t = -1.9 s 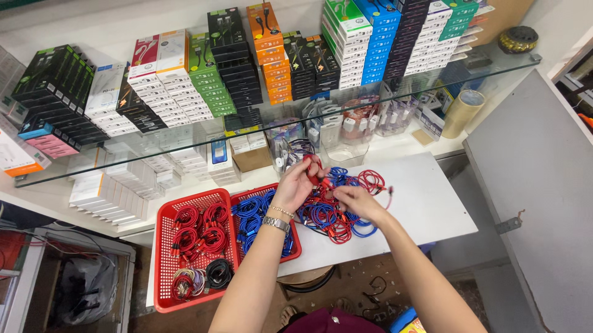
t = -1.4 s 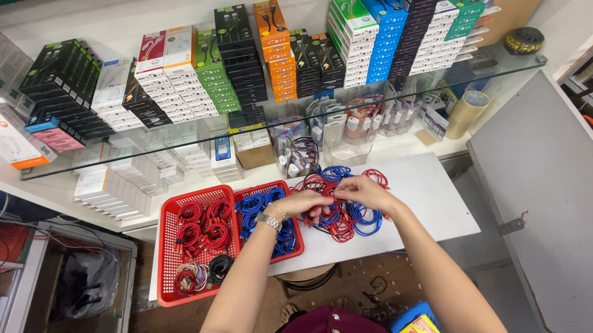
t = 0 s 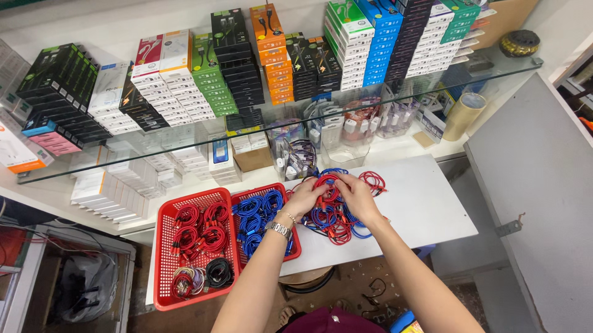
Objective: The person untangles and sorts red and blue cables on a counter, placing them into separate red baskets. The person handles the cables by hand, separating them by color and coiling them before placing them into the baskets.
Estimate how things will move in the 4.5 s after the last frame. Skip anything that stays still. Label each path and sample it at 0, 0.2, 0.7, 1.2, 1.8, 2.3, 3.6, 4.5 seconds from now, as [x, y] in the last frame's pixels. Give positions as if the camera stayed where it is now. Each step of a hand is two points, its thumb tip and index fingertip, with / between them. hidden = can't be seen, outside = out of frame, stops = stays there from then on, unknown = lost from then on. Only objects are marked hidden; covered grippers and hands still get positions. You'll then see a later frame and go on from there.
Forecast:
red braided cable: [327, 188] [324, 187] [326, 189] [319, 189] [321, 185] [321, 184] [307, 192] [215, 216]
left hand: [326, 187]/[324, 189] [312, 185]/[308, 180] [323, 184]/[323, 189] [316, 181]/[309, 183] [317, 178]/[312, 180] [314, 183]/[311, 180] [300, 194]/[293, 183] [204, 219]/[196, 213]
right hand: [338, 183]/[333, 174] [337, 186]/[332, 176] [340, 192]/[338, 186] [331, 193]/[334, 188] [334, 182]/[328, 180] [320, 193]/[318, 179] [314, 189]/[310, 186] [214, 207]/[215, 202]

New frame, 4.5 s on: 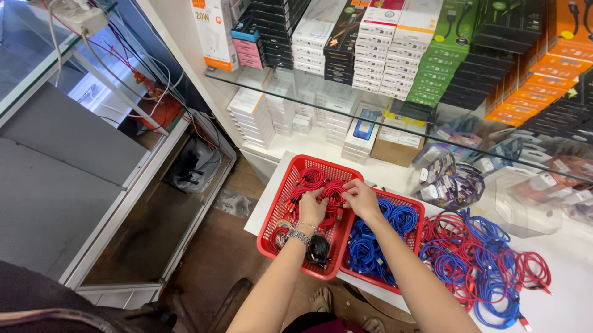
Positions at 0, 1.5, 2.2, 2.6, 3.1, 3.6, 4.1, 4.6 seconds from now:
red braided cable: [332, 197] [318, 216] stops
blue braided cable: [496, 306] [496, 306] [498, 321] [507, 285] [525, 274] [556, 285] [491, 220] [574, 282]
left hand: [327, 199]/[322, 188] [444, 233]/[450, 219] [486, 292]/[485, 287] [493, 270]/[482, 262] [499, 249]/[487, 244] [526, 241]/[532, 270] [466, 218]/[475, 222] [495, 245]/[497, 256]
right hand: [342, 194]/[345, 188] [450, 235]/[449, 225] [503, 308]/[519, 313] [503, 290]/[502, 278] [545, 285]/[542, 271] [579, 289]/[575, 275] outside outside

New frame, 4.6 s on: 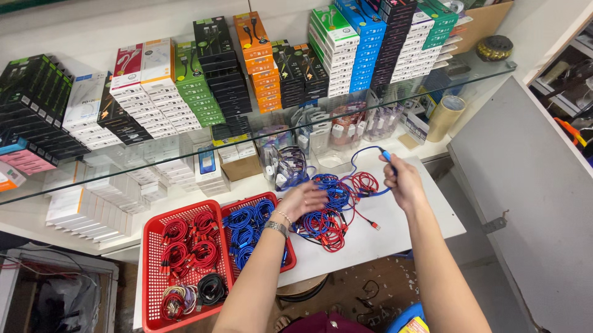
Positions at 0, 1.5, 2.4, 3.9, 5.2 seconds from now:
blue braided cable: [338, 174] [296, 177] [302, 187] [308, 190] [296, 178]
left hand: [310, 181]/[319, 188] [318, 180]/[322, 183] [297, 168]/[300, 172] [327, 188]/[331, 192] [284, 175]/[293, 177]
right hand: [393, 156]/[381, 158] [328, 180]/[321, 179] [362, 186]/[364, 193] [337, 176]/[330, 189] [339, 184]/[334, 182]

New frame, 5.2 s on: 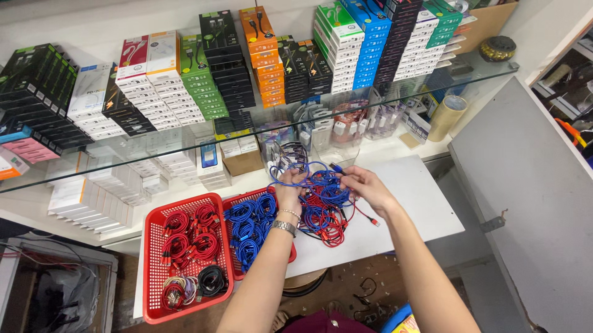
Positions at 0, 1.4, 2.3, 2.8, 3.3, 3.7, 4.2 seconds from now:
blue braided cable: [301, 173] [308, 187] [326, 201] [347, 225] [337, 203] [316, 163] [288, 176]
left hand: [287, 170]/[296, 172] [306, 168]/[314, 172] [312, 180]/[318, 185] [274, 163]/[286, 171] [319, 175]/[316, 193] [286, 162]/[294, 171] [271, 143]/[279, 138]
right hand: [343, 180]/[338, 178] [328, 216]/[320, 204] [333, 199]/[326, 198] [363, 217]/[359, 224] [334, 172]/[329, 173] [358, 155]/[355, 155] [305, 217]/[300, 225]

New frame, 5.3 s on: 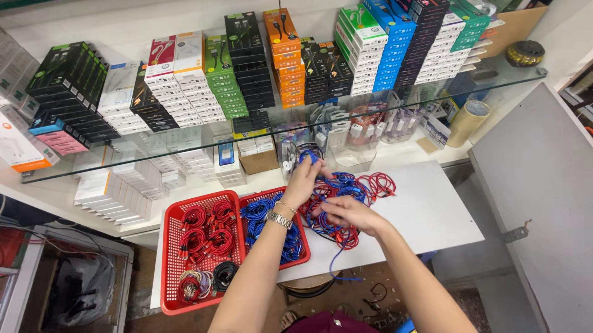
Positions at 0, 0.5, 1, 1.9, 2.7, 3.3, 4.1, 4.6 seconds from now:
blue braided cable: [311, 164] [328, 184] [312, 166] [314, 166] [317, 168] [324, 191] [308, 174] [339, 188]
left hand: [321, 161]/[326, 166] [323, 175]/[328, 183] [326, 167]/[326, 170] [320, 164]/[326, 166] [305, 154]/[314, 157] [326, 180]/[327, 194] [317, 170]/[320, 179] [343, 181]/[345, 190]
right hand: [323, 206]/[317, 216] [351, 184]/[344, 189] [319, 210]/[318, 218] [321, 204]/[315, 212] [330, 187]/[323, 186] [359, 178]/[354, 179] [322, 196]/[323, 190] [339, 193]/[347, 190]

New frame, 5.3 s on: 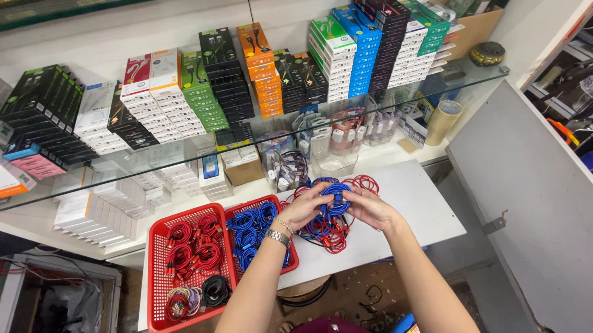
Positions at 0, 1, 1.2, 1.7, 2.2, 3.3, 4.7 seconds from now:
blue braided cable: [335, 199] [320, 191] [304, 197] [270, 236] [274, 240] [268, 243] [268, 243]
red braided cable: [365, 185] [365, 185] [365, 185] [365, 185] [365, 185] [365, 184] [336, 147]
left hand: [333, 197]/[340, 190] [308, 191]/[305, 183] [295, 201]/[297, 193] [260, 236]/[256, 236] [264, 241]/[260, 239] [346, 192]/[347, 194] [314, 188]/[302, 176]
right hand: [345, 192]/[337, 190] [324, 191]/[323, 184] [312, 196]/[314, 189] [277, 227]/[276, 221] [280, 235]/[279, 228] [361, 202]/[356, 196] [327, 145]/[315, 139]

